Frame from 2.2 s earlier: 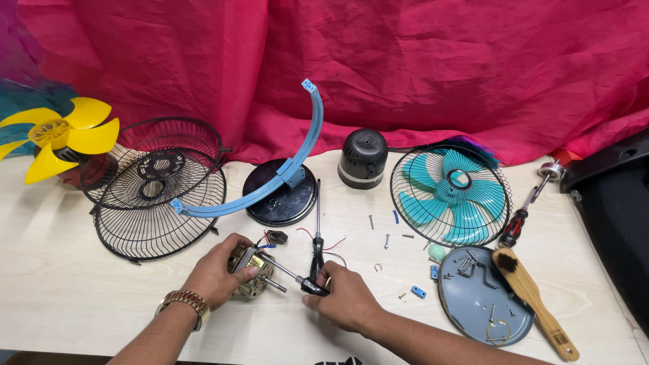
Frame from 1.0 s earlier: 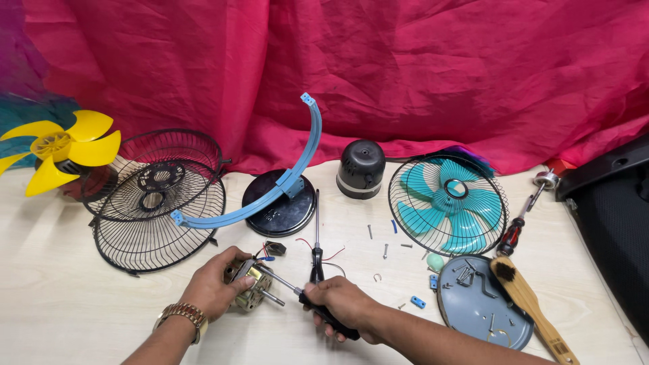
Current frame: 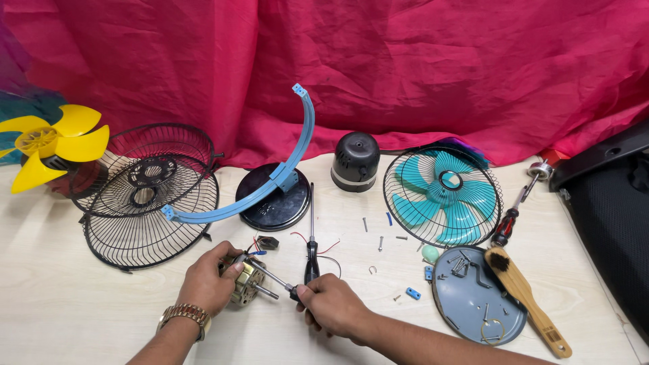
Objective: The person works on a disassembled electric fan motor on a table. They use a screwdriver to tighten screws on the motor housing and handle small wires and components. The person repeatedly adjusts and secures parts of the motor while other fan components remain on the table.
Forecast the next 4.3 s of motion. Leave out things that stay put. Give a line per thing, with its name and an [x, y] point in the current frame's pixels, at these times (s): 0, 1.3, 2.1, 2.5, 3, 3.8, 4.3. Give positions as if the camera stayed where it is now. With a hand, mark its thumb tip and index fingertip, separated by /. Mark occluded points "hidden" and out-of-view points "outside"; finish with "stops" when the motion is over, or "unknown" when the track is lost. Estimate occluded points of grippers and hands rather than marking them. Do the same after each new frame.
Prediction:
metal fan motor with wires: [245, 281] [245, 284] [246, 281] [247, 281] [246, 274] [238, 271] [241, 267]
black-handled screwdriver: [294, 292] [294, 289] [322, 265] [345, 253] [358, 257] [346, 258] [346, 258]
left hand: [241, 265]/[239, 258] [241, 268]/[237, 259] [242, 268]/[238, 254] [243, 268]/[237, 257] [262, 277]/[233, 247] [240, 299]/[223, 243] [230, 288]/[233, 263]
right hand: [301, 291]/[306, 315] [294, 279]/[306, 306] [320, 269]/[330, 279] [344, 258]/[345, 267] [353, 273]/[366, 267] [247, 290]/[265, 256] [252, 281]/[262, 251]

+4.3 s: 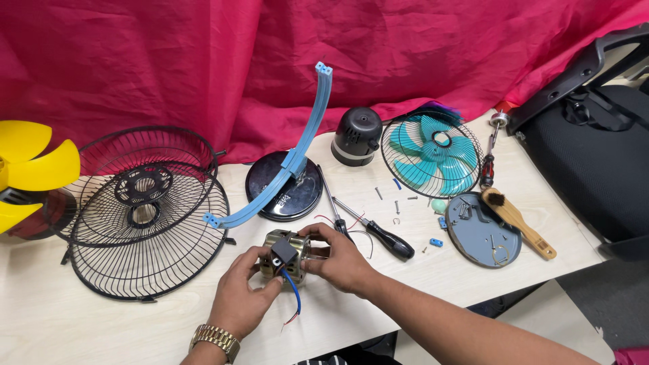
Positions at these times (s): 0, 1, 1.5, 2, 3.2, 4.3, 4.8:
metal fan motor with wires: [285, 257] [295, 253] [296, 250] [298, 251] [300, 253] [312, 251] [313, 252]
left hand: [282, 279]/[272, 255] [263, 239]/[264, 246] [260, 253]/[264, 249] [273, 240]/[275, 235] [299, 232]/[286, 226] [312, 246]/[297, 227] [322, 244]/[298, 228]
right hand: [303, 267]/[300, 237] [301, 243]/[322, 256] [315, 271]/[307, 228] [318, 268]/[309, 227] [323, 250]/[314, 234] [335, 238]/[321, 227] [336, 238]/[322, 228]

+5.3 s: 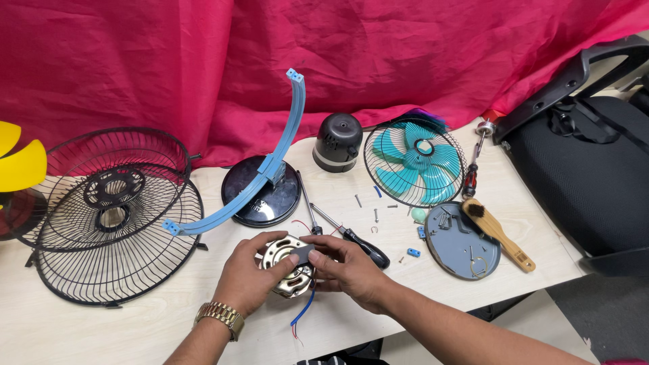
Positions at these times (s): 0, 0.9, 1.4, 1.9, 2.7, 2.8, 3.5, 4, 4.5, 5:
metal fan motor with wires: [287, 266] [294, 273] [294, 268] [287, 266] [261, 266] [252, 269] [250, 254] [260, 250] [261, 261] [267, 269]
left hand: [295, 261]/[284, 237] [303, 279]/[277, 255] [298, 280]/[269, 242] [275, 266]/[277, 258] [234, 270]/[263, 273] [225, 277]/[256, 277] [221, 245]/[262, 257] [221, 231]/[261, 251] [239, 237]/[256, 236] [274, 246]/[267, 253]
right hand: [311, 253]/[303, 243] [317, 288]/[309, 246] [317, 287]/[307, 228] [300, 290]/[299, 228] [294, 283]/[291, 239] [295, 281]/[295, 251] [287, 269]/[291, 276] [291, 256]/[295, 279] [287, 261]/[289, 286] [274, 275]/[293, 291]

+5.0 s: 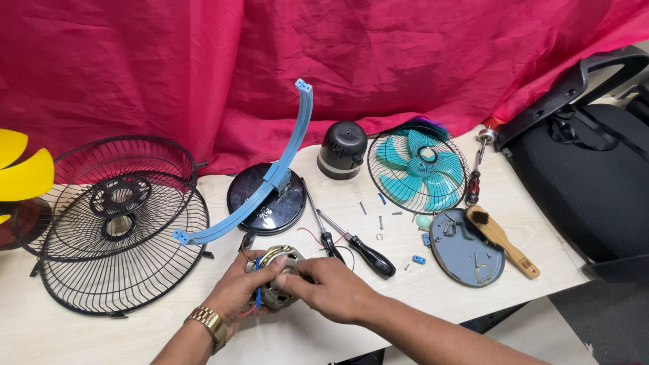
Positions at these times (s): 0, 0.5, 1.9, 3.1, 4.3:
metal fan motor with wires: [276, 277] [283, 272] [282, 263] [281, 259] [273, 265]
black-handled screwdriver: [354, 241] [354, 241] [345, 208] [361, 172] [345, 176]
left hand: [282, 253]/[274, 260] [278, 266]/[268, 268] [286, 248]/[271, 254] [279, 242]/[269, 254] [274, 251]/[262, 259]
right hand: [283, 282]/[302, 298] [315, 294]/[301, 287] [329, 234]/[328, 213] [337, 201]/[344, 172] [324, 205]/[329, 178]

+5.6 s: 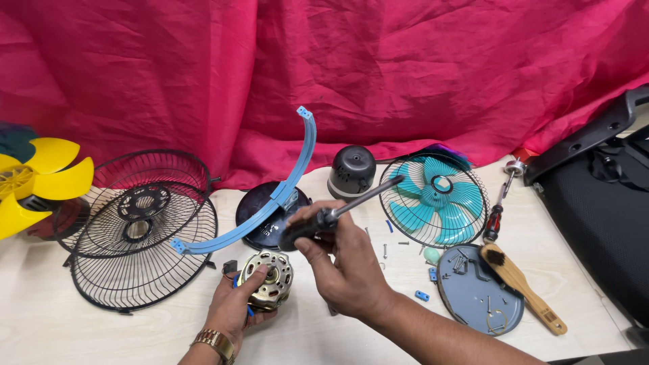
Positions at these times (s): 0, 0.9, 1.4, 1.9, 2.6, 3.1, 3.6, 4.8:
black-handled screwdriver: [328, 218] [370, 253] [364, 251] [364, 251] [364, 251] [364, 251] [364, 251] [374, 244]
long thin motor bolt: hidden hidden hidden hidden hidden hidden [211, 306] [283, 313]
left hand: [263, 267]/[258, 272] [283, 289]/[242, 278] [286, 297]/[246, 270] [242, 288]/[252, 278] [248, 287]/[249, 284] [241, 284]/[251, 285] [224, 302]/[227, 305] [301, 295]/[297, 297]
right hand: [298, 243]/[302, 218] [369, 274]/[385, 265] [285, 303]/[293, 301] [302, 300]/[303, 300] [295, 299]/[297, 299] [317, 300]/[322, 289] [397, 303]/[400, 298] [413, 301]/[400, 266]

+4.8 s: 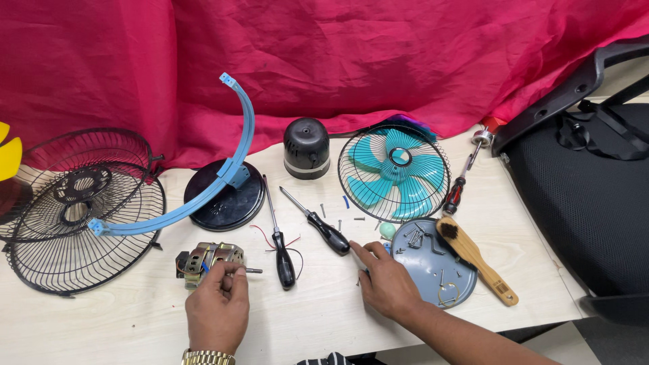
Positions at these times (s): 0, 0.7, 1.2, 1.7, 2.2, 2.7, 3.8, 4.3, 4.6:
long thin motor bolt: [224, 289] [255, 292] [277, 254] [274, 246] [282, 252] [289, 255] [288, 249] [291, 246] [285, 251]
left hand: [243, 271]/[241, 273] [271, 288]/[273, 281] [299, 255]/[296, 238] [284, 238]/[285, 239] [293, 242]/[286, 250] [300, 247]/[293, 254] [282, 240]/[290, 258] [284, 241]/[291, 261] [280, 243]/[288, 257]
right hand: [363, 275]/[353, 241] [348, 237]/[344, 231] [310, 249]/[306, 245] [293, 240]/[298, 237] [296, 243]/[301, 243] [299, 247]/[302, 244] [289, 246]/[285, 245] [296, 232]/[289, 248] [291, 240]/[284, 252]

